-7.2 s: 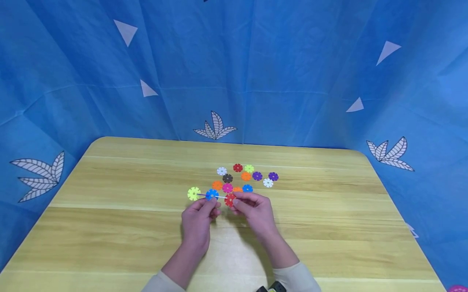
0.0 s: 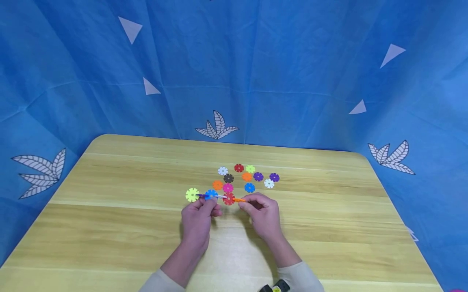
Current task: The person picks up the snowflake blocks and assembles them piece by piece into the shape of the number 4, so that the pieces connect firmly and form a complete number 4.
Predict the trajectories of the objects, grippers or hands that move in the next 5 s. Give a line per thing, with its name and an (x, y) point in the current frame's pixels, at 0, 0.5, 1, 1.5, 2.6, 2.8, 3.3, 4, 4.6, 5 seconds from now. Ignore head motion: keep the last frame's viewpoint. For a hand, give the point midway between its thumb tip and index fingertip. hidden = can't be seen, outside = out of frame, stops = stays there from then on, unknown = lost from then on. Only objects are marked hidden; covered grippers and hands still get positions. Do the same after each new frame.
multicolored snowflake block chain: (208, 195) (207, 195) (207, 197) (207, 198) (201, 199) (200, 199) stops
red snowflake block: (229, 199) (229, 198) (229, 199) (230, 200) (223, 199) (222, 200) (222, 199) (221, 198) stops
orange snowflake block: (239, 200) (239, 200) (238, 200) (238, 202) (232, 201) (231, 201) (231, 200) (231, 199) stops
pink snowflake block: (228, 187) (228, 187) (228, 187) (228, 187) (228, 187) (228, 187) (228, 188) (229, 191) (232, 193) (236, 195)
left hand: (218, 201) (229, 199) (232, 202) (233, 205) (227, 203) (226, 204) (227, 204) (226, 202) stops
right hand: (241, 201) (242, 201) (241, 201) (240, 203) (234, 192) (231, 189) (229, 188) (232, 192) (234, 194) (238, 193)

